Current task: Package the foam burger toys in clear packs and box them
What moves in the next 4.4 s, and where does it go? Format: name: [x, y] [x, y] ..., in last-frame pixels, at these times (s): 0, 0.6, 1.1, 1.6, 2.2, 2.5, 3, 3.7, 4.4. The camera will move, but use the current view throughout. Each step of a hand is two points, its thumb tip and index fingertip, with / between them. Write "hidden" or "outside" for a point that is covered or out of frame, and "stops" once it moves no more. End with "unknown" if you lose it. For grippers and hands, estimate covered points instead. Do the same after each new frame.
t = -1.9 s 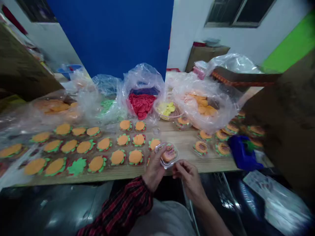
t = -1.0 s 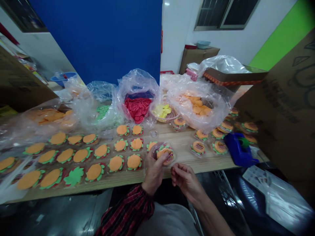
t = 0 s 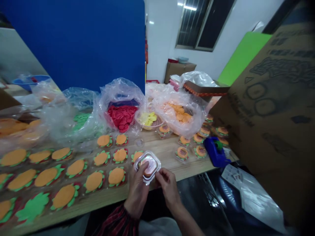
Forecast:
foam burger in clear pack: [148, 167] [153, 172] [162, 146] stops
foam burger in clear pack: [133, 180] [133, 180] [133, 180] [133, 180] [143, 171] [143, 174] [140, 171] [144, 178] [139, 177]
left hand: [150, 160]/[148, 156] [152, 165]/[152, 163] [146, 196]/[149, 198] [140, 186]/[142, 188] [132, 161]/[146, 161] [134, 162]/[143, 162] [134, 162]/[142, 162] [138, 168]/[146, 165] [128, 162]/[143, 163]
right hand: [155, 171]/[157, 179] [158, 176]/[160, 182] [151, 155]/[152, 159] [145, 140]/[146, 143] [151, 150]/[155, 154] [158, 163]/[157, 157] [150, 195]/[142, 182] [157, 152]/[155, 148] [153, 177]/[142, 173]

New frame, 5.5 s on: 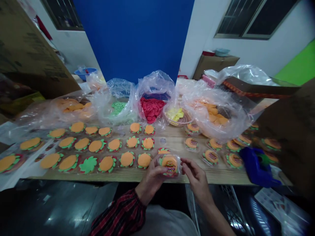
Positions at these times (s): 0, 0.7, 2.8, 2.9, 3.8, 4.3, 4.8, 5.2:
foam burger in clear pack: [169, 165] [179, 184] [178, 182] [177, 183] [194, 181] [192, 174] [188, 164] [187, 163]
left hand: [169, 170]/[168, 155] [179, 192]/[181, 173] [185, 193]/[182, 180] [185, 194]/[180, 183] [196, 170]/[195, 171] [192, 166]/[192, 166] [188, 156]/[188, 157] [188, 157]/[186, 156]
right hand: [183, 165]/[180, 161] [175, 168]/[178, 173] [178, 173]/[179, 176] [177, 173]/[179, 177] [239, 177]/[238, 180] [279, 176]/[277, 178] [271, 185]/[270, 191] [195, 172]/[196, 178]

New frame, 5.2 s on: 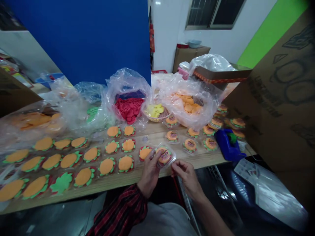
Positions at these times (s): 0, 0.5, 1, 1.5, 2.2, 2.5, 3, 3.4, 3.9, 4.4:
foam burger in clear pack: [164, 157] [163, 158] [182, 134] stops
foam burger in clear pack: [145, 153] [145, 153] [145, 153] [145, 153] [150, 157] [149, 159] [148, 163] [148, 161] [151, 163] [153, 166]
left hand: [163, 151]/[163, 150] [162, 153]/[162, 153] [160, 161]/[163, 163] [145, 167]/[146, 168] [139, 156]/[146, 155] [140, 154]/[146, 154] [144, 155]/[146, 153] [148, 159]/[149, 153] [151, 163]/[151, 154] [154, 168]/[155, 159]
right hand: [171, 164]/[172, 170] [168, 164]/[169, 171] [183, 140]/[186, 144] [148, 140]/[150, 142] [158, 148]/[162, 145] [158, 150]/[157, 139] [160, 164]/[147, 160] [157, 158]/[155, 156] [158, 161]/[158, 160] [160, 161]/[161, 164]

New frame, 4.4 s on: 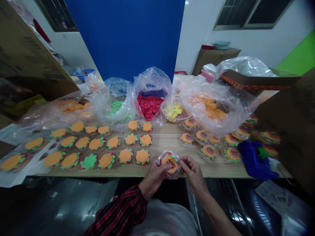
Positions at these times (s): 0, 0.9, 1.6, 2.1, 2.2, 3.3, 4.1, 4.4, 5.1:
foam burger in clear pack: [169, 164] [175, 179] [174, 178] [174, 173] [176, 176] [179, 173] [193, 185] [191, 179] [182, 160]
left hand: [172, 166]/[172, 157] [180, 182]/[181, 168] [179, 186]/[181, 175] [179, 179]/[179, 171] [180, 184]/[181, 175] [185, 180]/[181, 169] [204, 193]/[203, 180] [198, 167]/[197, 169] [185, 153]/[184, 153]
right hand: [179, 160]/[179, 163] [179, 165]/[181, 170] [175, 168]/[176, 171] [180, 163]/[180, 166] [178, 166]/[177, 167] [188, 162]/[190, 167] [230, 170]/[225, 171] [284, 168]/[284, 172] unknown

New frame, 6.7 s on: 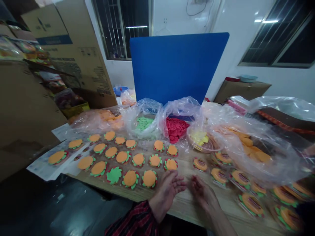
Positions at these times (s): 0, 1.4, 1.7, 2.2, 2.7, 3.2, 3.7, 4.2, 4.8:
foam burger in clear pack: [159, 146] [159, 146] [158, 143] [165, 161] [175, 173] [185, 193] [196, 205] [202, 209] [200, 230]
left hand: [178, 170]/[176, 172] [149, 163]/[151, 164] [148, 158]/[150, 158] [153, 155]/[164, 156] [165, 162]/[176, 169] [191, 191]/[190, 183] [204, 212]/[203, 198] [209, 213]/[205, 203] [204, 233]/[196, 221]
right hand: [194, 176]/[195, 177] [151, 151]/[154, 142] [152, 147]/[157, 140] [162, 145]/[168, 154] [185, 174]/[177, 162] [196, 180]/[195, 184] [202, 191]/[201, 196] [210, 193]/[211, 201] [199, 205]/[200, 211]

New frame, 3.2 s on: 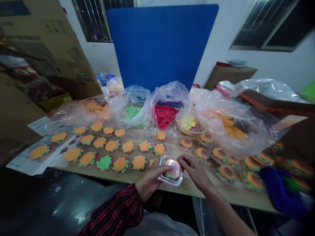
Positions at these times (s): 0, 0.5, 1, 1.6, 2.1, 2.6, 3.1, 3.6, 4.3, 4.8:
foam burger in clear pack: [171, 170] [180, 179] [185, 182] [182, 197] [180, 187] [181, 182] [181, 195] [179, 196] [184, 189] hidden
left hand: [175, 167]/[174, 161] [185, 182]/[185, 173] [189, 183]/[187, 176] [185, 198]/[179, 190] [187, 194]/[183, 185] [186, 189]/[180, 179] [184, 199]/[182, 191] [184, 200]/[177, 191] [190, 193]/[185, 181] unknown
right hand: [180, 158]/[179, 162] [185, 167]/[185, 171] [191, 168]/[193, 174] [181, 178]/[183, 182] [183, 173]/[184, 178] [189, 168]/[190, 174] [179, 175]/[182, 183] [183, 177]/[185, 185] [190, 175]/[192, 179] [230, 185]/[226, 189]

